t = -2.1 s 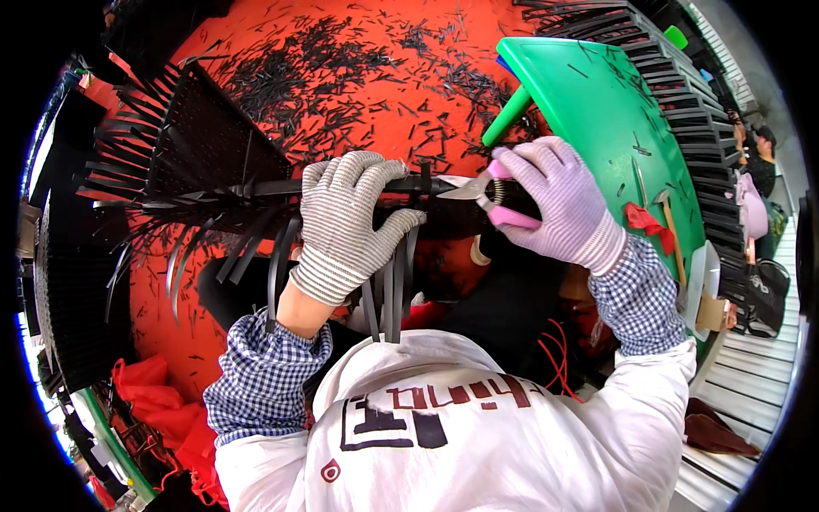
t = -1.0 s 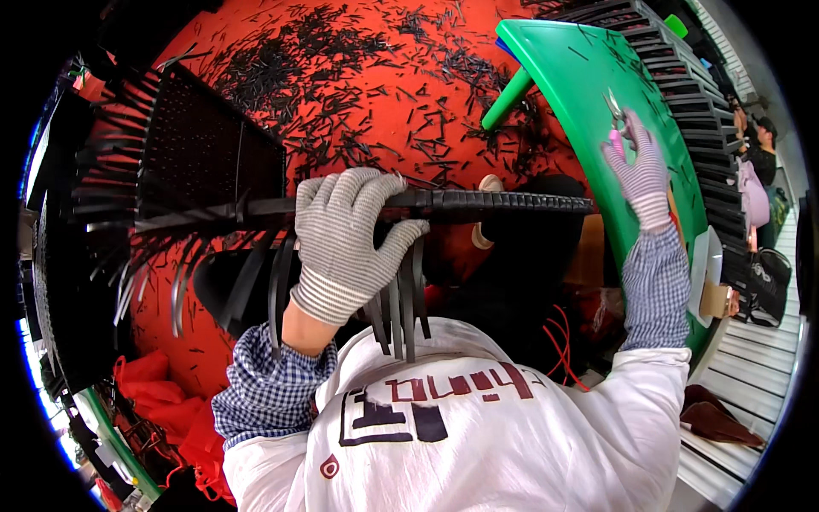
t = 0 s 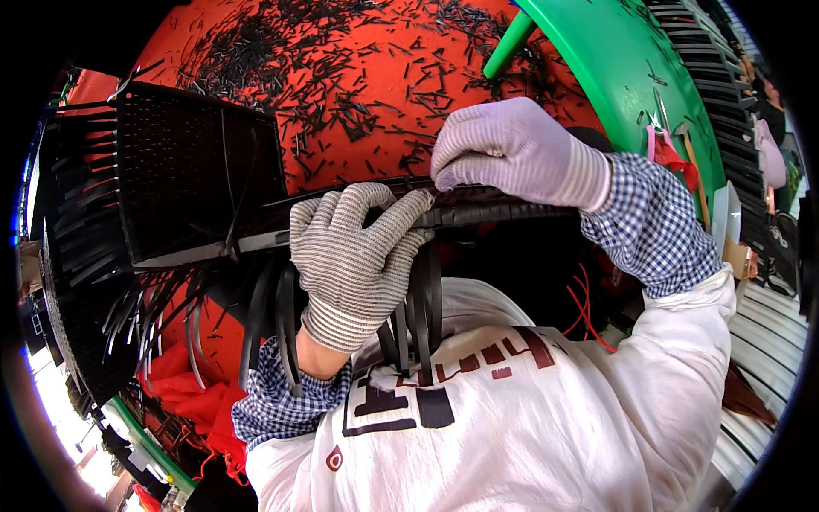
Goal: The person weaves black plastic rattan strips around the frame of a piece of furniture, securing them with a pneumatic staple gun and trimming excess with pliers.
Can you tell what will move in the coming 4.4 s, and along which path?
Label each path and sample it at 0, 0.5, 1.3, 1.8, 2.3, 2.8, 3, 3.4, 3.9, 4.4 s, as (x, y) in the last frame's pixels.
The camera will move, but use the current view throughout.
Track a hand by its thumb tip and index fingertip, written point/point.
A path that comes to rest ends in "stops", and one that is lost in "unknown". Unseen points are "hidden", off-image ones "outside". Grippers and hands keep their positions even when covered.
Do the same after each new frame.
black woven rattan furniture frame: (282, 224) (287, 228) (294, 232) (295, 234) (296, 229) (296, 239) (298, 243) (293, 251) (301, 250) (305, 257)
black rattan strip ends: hidden hidden (553, 171) (537, 210) (524, 237) (500, 314) (540, 217) (511, 332) (503, 303) (395, 269)
left hand: (414, 231)/(418, 191) (421, 225)/(437, 189) (447, 233)/(444, 190) (451, 220)/(449, 183) (425, 202)/(444, 172) (425, 215)/(451, 184) (432, 241)/(447, 196) (448, 243)/(451, 209) (450, 253)/(443, 222) (443, 243)/(443, 224)
right hand: (452, 175)/(449, 169) (495, 214)/(476, 198) (500, 213)/(490, 187) (554, 181)/(548, 173) (476, 269)/(460, 245) (465, 260)/(452, 242) (478, 245)/(481, 222) (463, 259)/(458, 246) (445, 195)/(433, 171) (466, 201)/(457, 196)

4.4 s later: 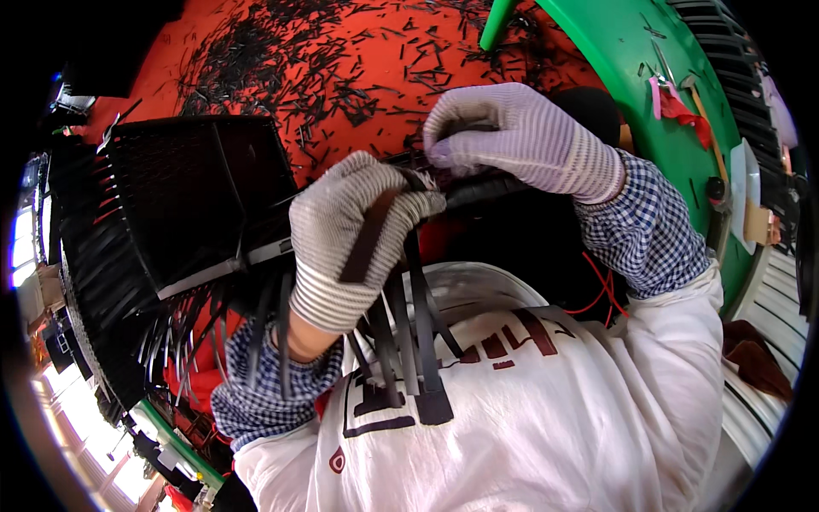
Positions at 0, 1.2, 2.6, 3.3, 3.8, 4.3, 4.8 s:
black woven rattan furniture frame: (279, 228) (306, 201) (343, 196) (337, 197) (318, 213) (336, 208) (332, 209)
black rattan strip ends: (371, 233) (451, 132) (485, 130) (483, 137) (461, 140) (469, 157) (450, 155)
left hand: (422, 203)/(419, 182) (466, 187)/(447, 202) (496, 183)/(484, 190) (489, 191)/(483, 188) (488, 185)/(485, 184) (493, 195)/(474, 207) (481, 199)/(468, 199)
right hand: (436, 152)/(431, 151) (525, 226)/(506, 212) (533, 237)/(492, 227) (521, 228)/(480, 227) (515, 233)/(473, 230) (491, 163)/(498, 165) (447, 168)/(460, 166)

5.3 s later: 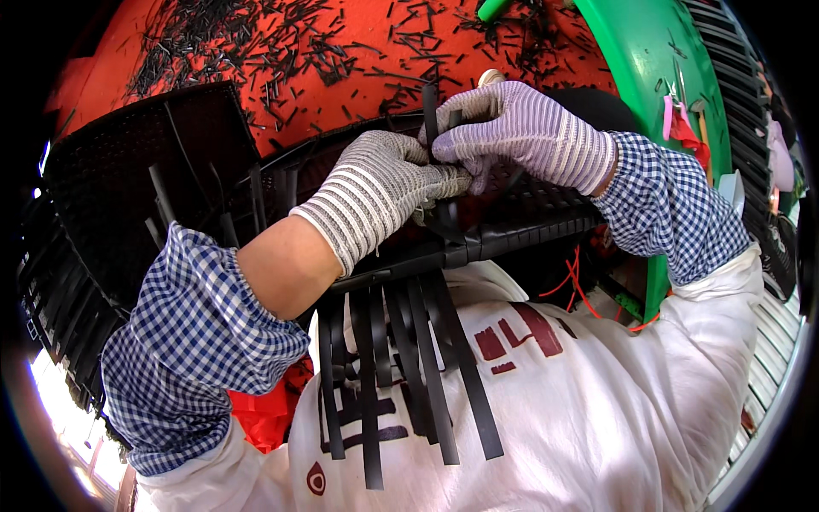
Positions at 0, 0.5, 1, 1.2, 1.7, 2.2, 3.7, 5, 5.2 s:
grey pneumatic staple gun: (706, 228) (706, 228) (706, 228) (706, 228) (706, 228) (706, 228) (706, 228) (722, 255) (733, 261)
black woven rattan furniture frame: (288, 182) (282, 178) (292, 184) (299, 182) (298, 182) (289, 180) (287, 188) (374, 149) (344, 162)
black rattan strip ends: (434, 128) (430, 135) (457, 136) (455, 135) (456, 146) (444, 136) (453, 160) (464, 191) (464, 194)
left hand: (468, 182)/(451, 181) (462, 179)/(442, 203) (464, 210)/(453, 218) (471, 209)/(458, 207) (456, 213)/(446, 207) (462, 185)/(441, 199) (446, 213)/(438, 211) (481, 224)/(461, 228) (483, 226)/(466, 232)
right hand: (435, 140)/(432, 145) (423, 133)/(422, 135) (454, 82)/(453, 74) (486, 231)/(483, 175) (482, 211)/(487, 196) (499, 215)/(509, 204) (473, 234)/(476, 210) (709, 256)/(723, 263) (725, 260)/(738, 266)

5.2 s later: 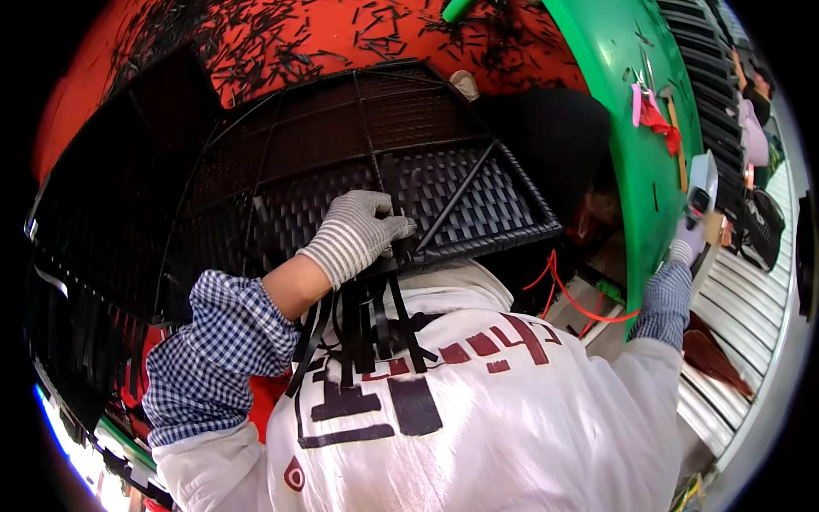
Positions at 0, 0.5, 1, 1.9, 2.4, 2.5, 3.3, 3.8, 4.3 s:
grey pneumatic staple gun: (697, 207) (654, 147) (430, 198) (431, 201) (433, 170) (427, 184) (436, 193) (562, 139) (688, 210)
black woven rattan furniture frame: (284, 186) (286, 193) (279, 200) (279, 201) (279, 199) (279, 200) (281, 198) (283, 193) (306, 176)
black rattan strip ends: (394, 195) (408, 189) hidden hidden hidden hidden hidden (400, 176) hidden
left hand: (416, 220)/(403, 229) (418, 219)/(403, 224) (422, 218)/(411, 217) (414, 213)/(407, 218) (409, 220)/(401, 217) (409, 215)/(401, 216) (412, 211)/(403, 214) (417, 202)/(403, 211) (401, 209)/(386, 224)
right hand: (690, 208)/(705, 212) (653, 190)/(657, 158) (505, 244)/(464, 197) (498, 252)/(464, 203) (505, 237)/(464, 156) (497, 239)/(458, 169) (509, 255)/(461, 198) (591, 190)/(580, 157) (672, 216)/(682, 222)

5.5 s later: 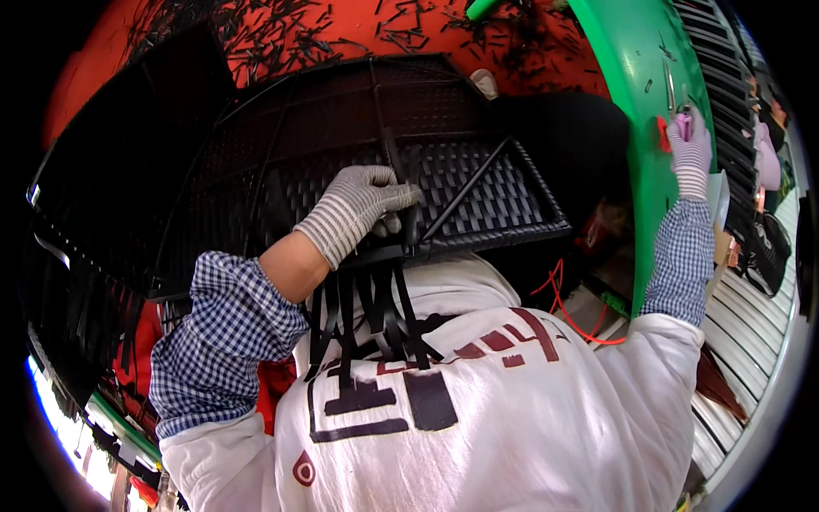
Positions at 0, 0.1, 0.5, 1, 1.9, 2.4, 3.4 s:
pink-handled pliers: (683, 122) (671, 122) (487, 225) (465, 236) (456, 242) (456, 243) (648, 120)
black woven rattan furniture frame: (288, 173) (283, 176) (278, 184) (271, 190) (273, 189) (274, 188) (269, 182)
black rattan strip ends: (404, 173) (402, 171) (418, 165) (426, 163) (423, 164) (422, 163) hidden
left hand: (416, 190)/(401, 202) (414, 187)/(402, 199) (425, 183)/(422, 185) (430, 182)/(426, 187) (426, 182)/(424, 183) (425, 183)/(423, 183) (364, 146)/(358, 131)
right hand: (667, 110)/(682, 100) (652, 109)/(661, 92) (492, 239)/(478, 199) (464, 262)/(455, 211) (461, 259)/(450, 216) (465, 248)/(445, 215) (627, 112)/(651, 95)

